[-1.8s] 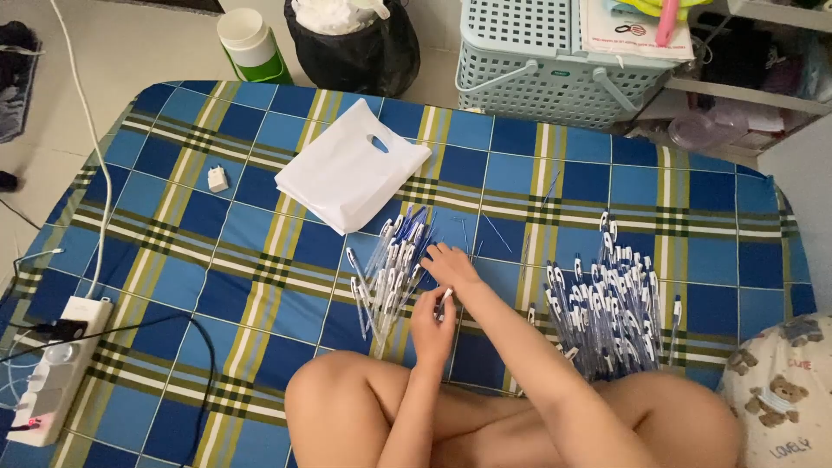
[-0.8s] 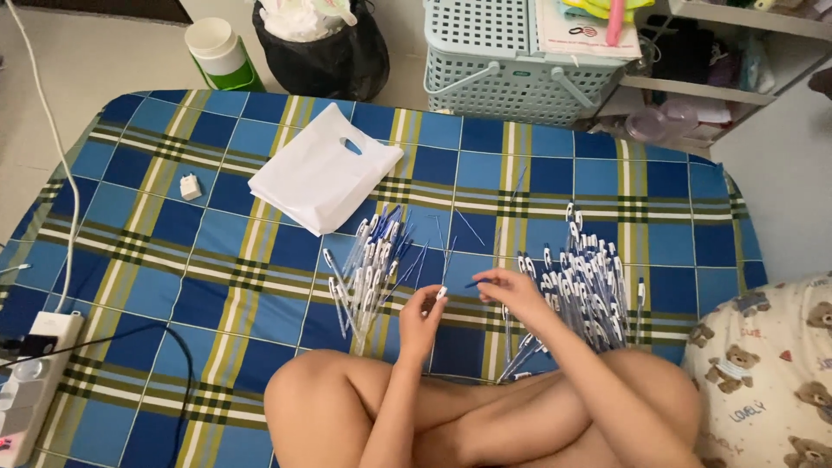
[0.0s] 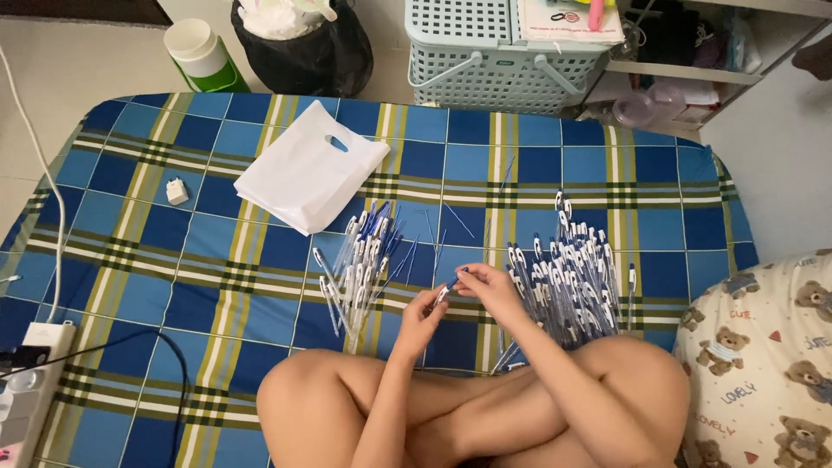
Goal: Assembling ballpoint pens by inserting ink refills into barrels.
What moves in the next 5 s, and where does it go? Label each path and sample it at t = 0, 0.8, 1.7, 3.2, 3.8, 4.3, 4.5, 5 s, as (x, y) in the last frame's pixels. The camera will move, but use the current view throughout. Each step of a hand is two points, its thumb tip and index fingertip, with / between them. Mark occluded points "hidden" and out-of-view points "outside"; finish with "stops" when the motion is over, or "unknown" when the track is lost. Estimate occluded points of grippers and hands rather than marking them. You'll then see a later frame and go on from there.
left hand: (445, 302)/(447, 285) (449, 302)/(455, 295) (394, 294)/(392, 282) (403, 289)/(405, 282) (404, 290)/(409, 284) (402, 289)/(402, 281) (398, 286)/(397, 278) (396, 282)/(394, 273)
right hand: (458, 272)/(456, 272) (451, 288)/(447, 288) (544, 260)/(562, 244) (443, 263)/(442, 263) (443, 260)/(442, 263) (421, 239)/(416, 236) (404, 232)/(399, 230) (402, 253)/(418, 258)

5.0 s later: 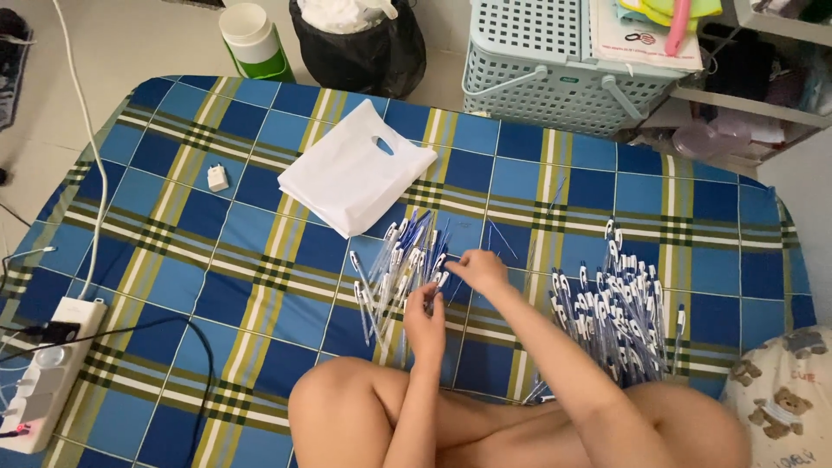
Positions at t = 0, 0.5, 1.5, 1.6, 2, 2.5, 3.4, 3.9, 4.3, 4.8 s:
clear pen barrel with white clip: (439, 283) (453, 288) (471, 303) (469, 302) (473, 305) hidden hidden hidden hidden hidden
blue ink refill: (450, 259) (468, 268) (487, 295) (485, 294) hidden hidden hidden hidden hidden hidden
left hand: (438, 296)/(436, 287) (448, 301)/(448, 289) (462, 312)/(465, 302) (461, 310)/(464, 300) (467, 313)/(470, 303) (437, 301)/(438, 292) (413, 300)/(412, 292) (412, 293)/(409, 288) (413, 298)/(413, 289) (421, 302)/(419, 289)
right hand: (443, 265)/(457, 272) (476, 265)/(476, 256) (489, 285)/(485, 288) (490, 286)/(486, 284) (483, 295)/(476, 292) (561, 280)/(559, 279) (437, 287)/(434, 290) (439, 281)/(440, 285) (452, 283)/(450, 285) (472, 278)/(466, 264)

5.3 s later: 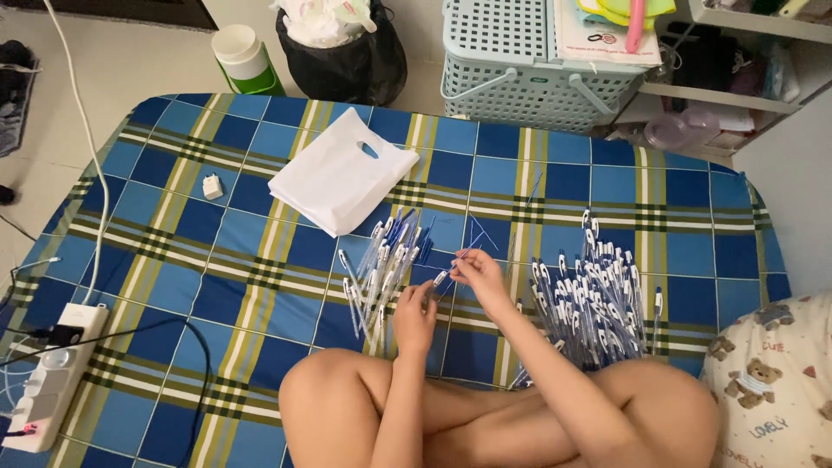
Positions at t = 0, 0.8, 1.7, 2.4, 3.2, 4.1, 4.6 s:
clear pen barrel with white clip: (437, 281) (427, 275) (429, 278) (446, 291) (452, 291) hidden hidden
blue ink refill: (455, 264) hidden (448, 271) (462, 283) hidden hidden hidden
left hand: (429, 298)/(432, 283) (422, 292)/(423, 277) (423, 285)/(425, 279) (438, 297)/(442, 289) (448, 299)/(449, 291) (406, 274)/(402, 260) (403, 273)/(401, 268)
right hand: (458, 261)/(457, 254) (445, 255)/(442, 241) (452, 262)/(448, 260) (469, 276)/(465, 276) (462, 282)/(456, 278) (465, 278)/(463, 275) (448, 269)/(450, 270)

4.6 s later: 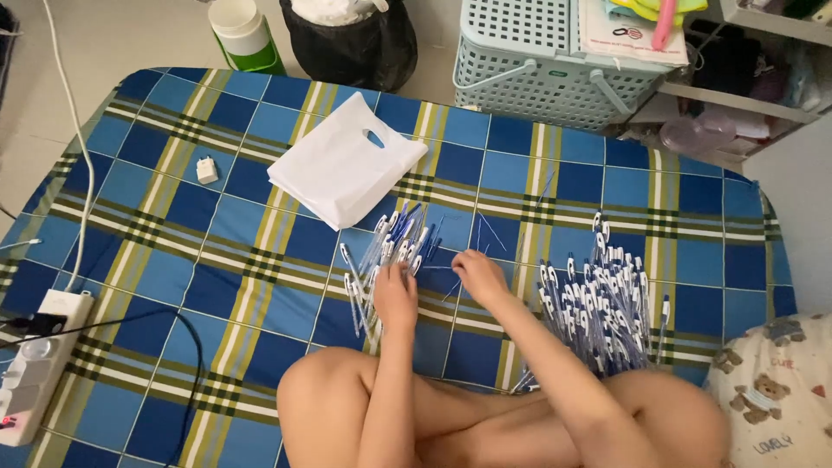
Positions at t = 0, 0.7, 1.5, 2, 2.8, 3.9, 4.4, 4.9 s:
clear pen barrel with white clip: hidden (440, 267) (442, 268) (427, 259) (456, 273) (464, 281) (469, 282) (474, 282)
left hand: (407, 272)/(405, 267) (420, 280)/(421, 278) (425, 281)/(425, 274) (417, 280)/(414, 273) (436, 283)/(437, 278) (442, 288)/(445, 283) (445, 290)/(448, 285) (455, 295)/(455, 289)
right hand: (453, 269)/(455, 270) (496, 250)/(486, 249) (473, 256)/(461, 257) (443, 257)/(436, 257) (499, 264)/(495, 262) (498, 271)/(493, 278) (492, 275)/(486, 272) (487, 273)/(486, 262)

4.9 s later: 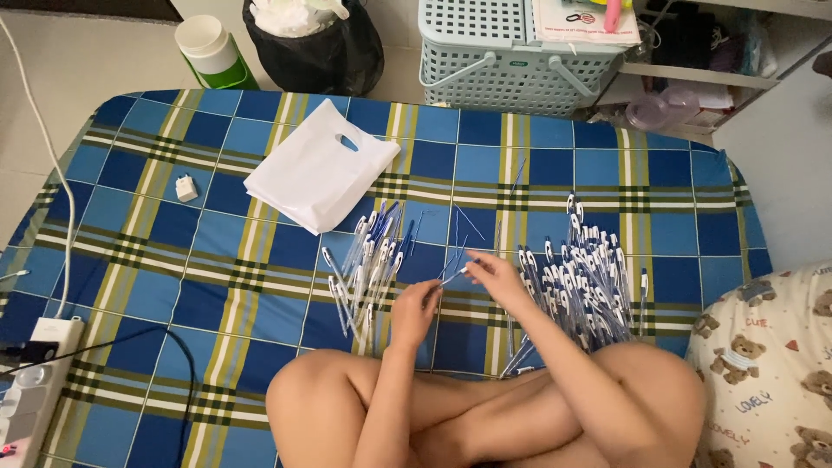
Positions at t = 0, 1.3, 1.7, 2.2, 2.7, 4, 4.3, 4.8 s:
clear pen barrel with white clip: hidden (401, 269) (407, 269) (426, 276) (427, 278) (407, 272) (413, 279) (445, 293)
blue ink refill: hidden hidden (420, 244) (445, 256) (436, 258) hidden (432, 267) (459, 284)
left hand: (439, 289)/(439, 283) (400, 284)/(395, 274) (403, 283)/(402, 272) (424, 288)/(428, 277) (425, 289)/(428, 274) (405, 280)/(406, 268) (413, 288)/(415, 274) (441, 303)/(446, 290)
right hand: (468, 265)/(467, 254) (412, 239)/(419, 240) (420, 248)/(425, 250) (449, 241)/(452, 241) (435, 256)/(440, 247) (428, 267)/(428, 254) (430, 262)/(436, 272) (471, 275)/(466, 269)

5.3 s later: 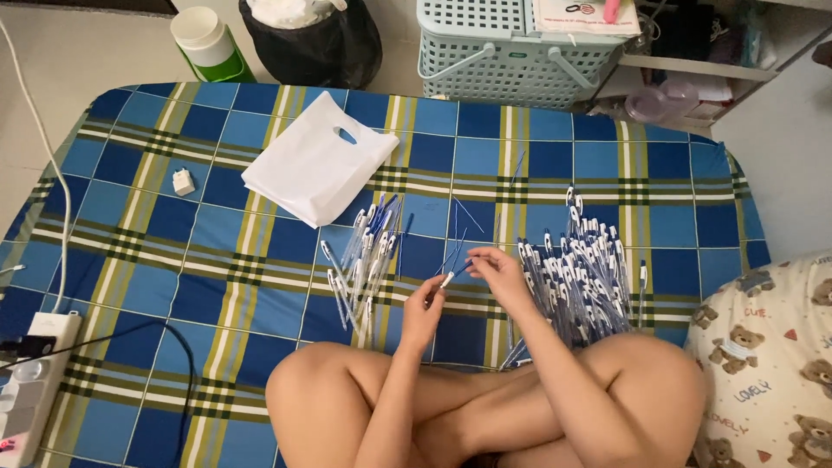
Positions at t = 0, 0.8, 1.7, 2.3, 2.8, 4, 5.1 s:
clear pen barrel with white clip: hidden hidden hidden hidden (390, 267) (450, 279) (439, 269)
left hand: (440, 288)/(446, 277) (447, 292)/(454, 281) (400, 276)/(398, 266) (389, 284)/(382, 271) (389, 282)/(387, 282) (437, 299)/(443, 286) (431, 281)/(434, 273)
right hand: (473, 259)/(467, 251) (466, 267)/(455, 261) (528, 253)/(531, 240) (412, 260)/(411, 260) (399, 271)/(409, 272) (470, 254)/(477, 247) (429, 246)/(429, 247)

